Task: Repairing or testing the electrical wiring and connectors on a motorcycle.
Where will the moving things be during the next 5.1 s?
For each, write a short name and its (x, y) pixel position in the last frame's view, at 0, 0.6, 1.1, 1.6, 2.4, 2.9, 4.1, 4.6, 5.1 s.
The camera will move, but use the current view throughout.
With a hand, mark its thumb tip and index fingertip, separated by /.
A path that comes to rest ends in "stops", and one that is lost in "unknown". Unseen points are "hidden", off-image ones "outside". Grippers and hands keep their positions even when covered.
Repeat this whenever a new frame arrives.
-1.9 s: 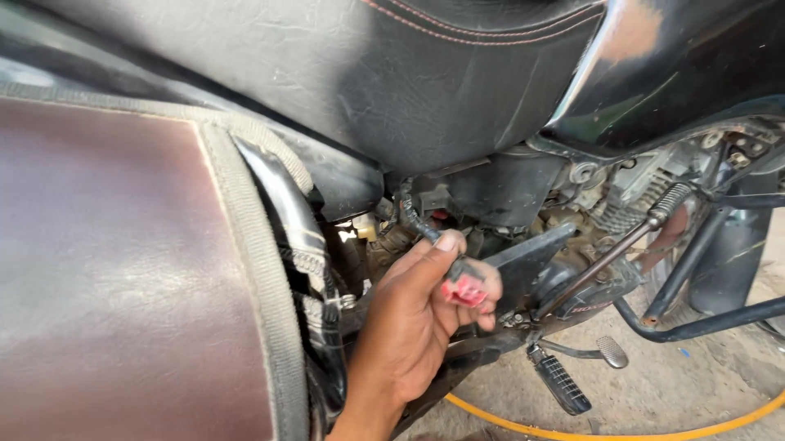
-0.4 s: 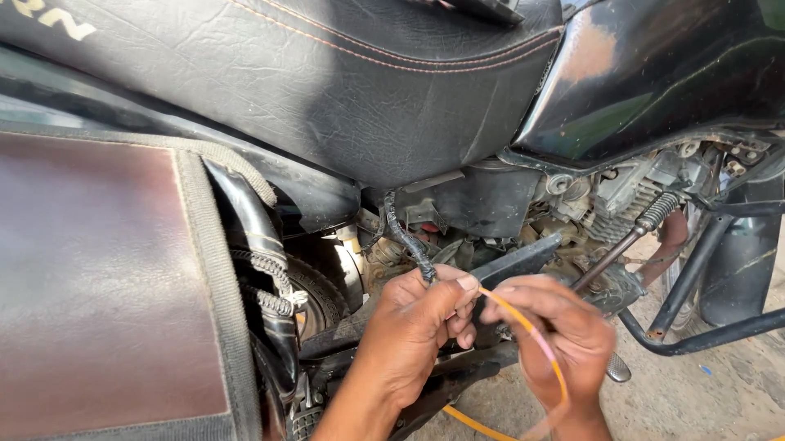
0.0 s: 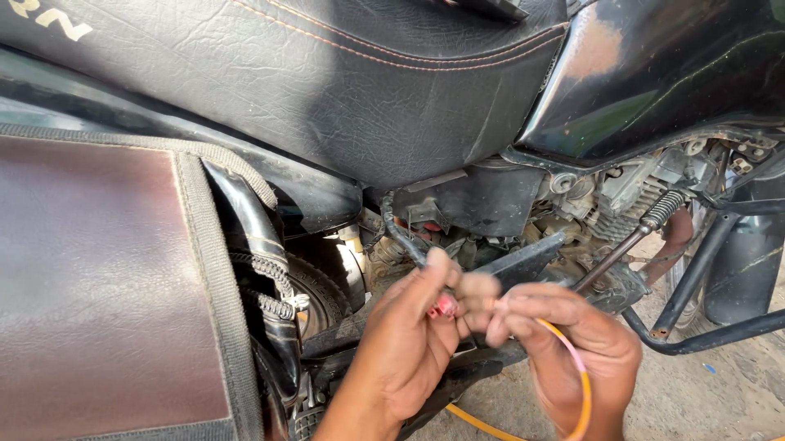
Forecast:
red wiring harness connector: (443, 304) (453, 299) (457, 300) (461, 294) (460, 302) (464, 311) (425, 292) (419, 271) (475, 279)
thin orange and pink wire: (579, 363) (554, 362) (546, 366) (550, 354) (558, 373) (561, 371) (659, 326) (667, 332) (602, 378)
left hand: (446, 258)/(468, 288) (415, 250)/(463, 271) (423, 254)/(457, 274) (432, 255)/(462, 281) (423, 259)/(463, 277) (438, 270)/(468, 278) (385, 255)/(429, 249) (369, 254)/(410, 225) (446, 274)/(459, 253)
right hand: (510, 321)/(506, 305) (488, 316)/(488, 304) (492, 304)/(491, 305) (492, 303)/(493, 305) (486, 309)/(490, 313) (488, 311)/(485, 316) (597, 266)/(592, 258) (591, 277)/(591, 269) (518, 317)/(522, 313)

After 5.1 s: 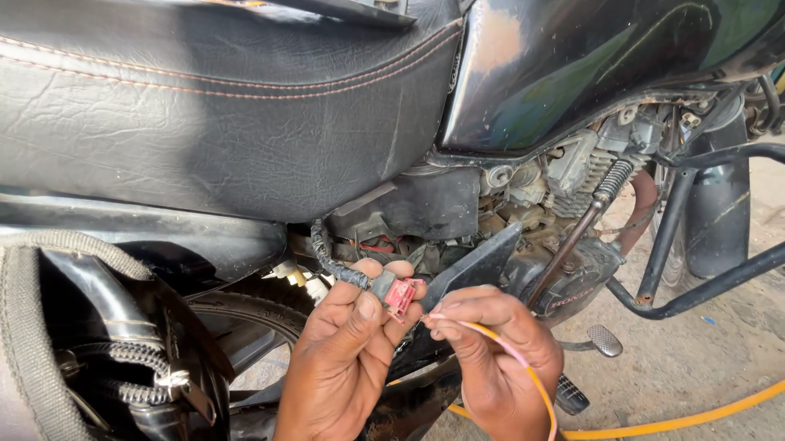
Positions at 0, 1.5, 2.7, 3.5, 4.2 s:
red wiring harness connector: (399, 294) (418, 308) (411, 313) stops
thin orange and pink wire: (529, 367) (499, 375) (529, 346) (489, 373) (477, 372)
left hand: (367, 296)/(379, 271) (395, 308)/(403, 282) (381, 310)/(390, 287) (385, 311)/(386, 286) (393, 307)/(395, 286)
right hand: (444, 323)/(445, 319) (446, 316)/(455, 310) (448, 321)/(443, 317) (433, 329)/(431, 327) (436, 319)/(441, 319)

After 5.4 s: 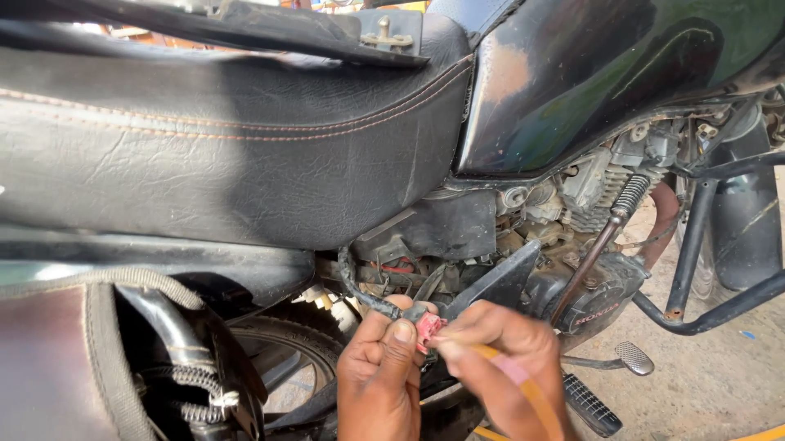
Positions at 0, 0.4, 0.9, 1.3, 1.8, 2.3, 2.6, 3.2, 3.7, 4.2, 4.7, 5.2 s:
thin orange and pink wire: (520, 377) (529, 372) (512, 371) (507, 372) (503, 375) (502, 375) (499, 380) (521, 372) (507, 370) (495, 375) (521, 352) (520, 364)
right hand: (456, 339)/(459, 339) (463, 338)/(462, 333) (452, 333)/(454, 327) (451, 330)/(455, 316) (448, 331)/(448, 330) (441, 338)/(447, 333) (441, 335)/(441, 335) (449, 337)/(445, 336) (441, 334)/(438, 331) (441, 330)/(443, 325) (451, 331)/(449, 327) (449, 332)/(450, 326)

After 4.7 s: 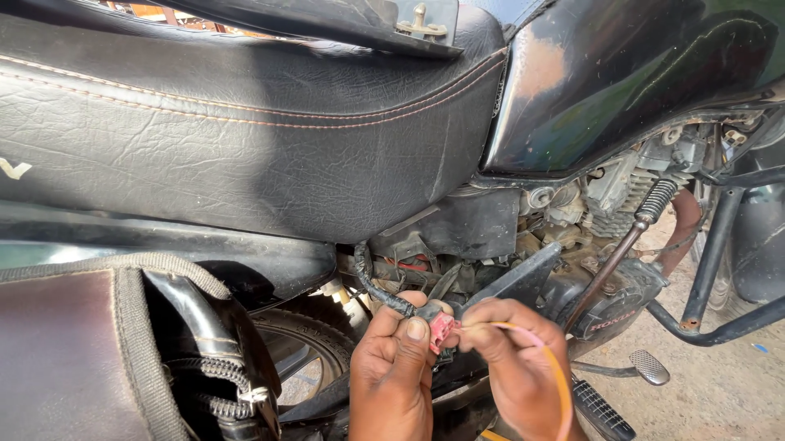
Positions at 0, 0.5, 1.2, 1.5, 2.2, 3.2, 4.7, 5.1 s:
thin orange and pink wire: (547, 352) (547, 364) (540, 360) (559, 358) (536, 376) (548, 363) (553, 362) (545, 373)
right hand: (474, 326)/(472, 322) (474, 327)/(475, 321) (470, 323)/(473, 322) (473, 340)/(471, 341) (463, 327)/(467, 326) (466, 331)/(463, 329) (466, 327)/(477, 319) (463, 326)/(472, 322)

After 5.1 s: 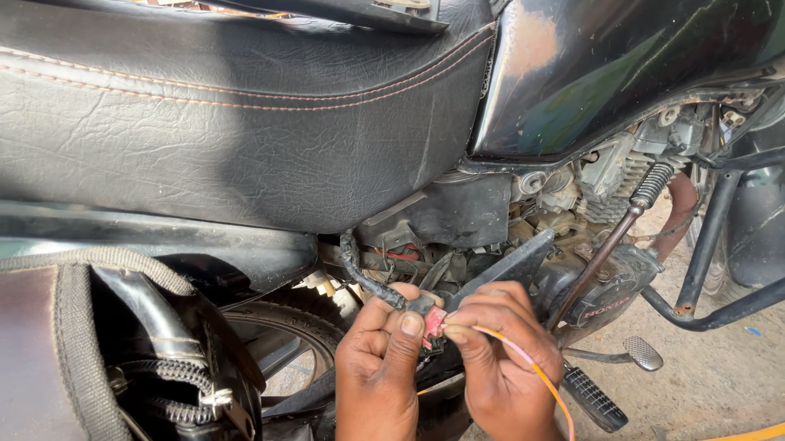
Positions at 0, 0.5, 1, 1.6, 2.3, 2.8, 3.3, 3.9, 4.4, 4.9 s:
thin orange and pink wire: (532, 364) (574, 336) (537, 361) (544, 352) (532, 357) (526, 365) (518, 358) (509, 383) (516, 351) (523, 354)
left hand: (417, 313)/(420, 292) (408, 314)/(418, 289) (412, 311)/(418, 288) (403, 311)/(411, 287) (406, 308)/(410, 288) (410, 312)/(410, 295) (405, 314)/(407, 302) (414, 315)/(411, 304) (414, 318)/(414, 300) (405, 317)/(402, 287)
right hand: (448, 318)/(458, 313) (497, 314)/(484, 313) (454, 313)/(461, 308) (457, 319)/(456, 314) (447, 319)/(450, 315) (457, 303)/(459, 298) (467, 300)/(466, 293) (455, 326)/(453, 311) (459, 304)/(458, 294) (446, 313)/(450, 307)

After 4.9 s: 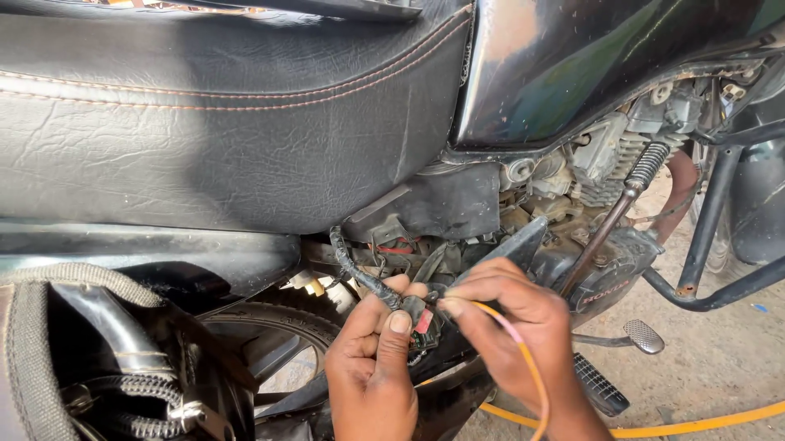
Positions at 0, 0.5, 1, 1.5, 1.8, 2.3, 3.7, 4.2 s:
thin orange and pink wire: (525, 350) (499, 354) (503, 372) (497, 376) (551, 358) (500, 387) (522, 392) (517, 393)
left hand: (402, 314)/(399, 283) (401, 313)/(401, 283) (400, 313)/(404, 286) (400, 314)/(402, 288) (399, 314)/(406, 289) (393, 317)/(399, 286) (403, 316)/(394, 285) (391, 310)/(382, 281)
right hand: (445, 309)/(448, 303) (439, 317)/(440, 309) (457, 303)/(459, 303) (456, 309)/(459, 300) (480, 286)/(480, 276) (447, 358)/(443, 351) (445, 345)/(448, 336) (470, 354)/(467, 348)

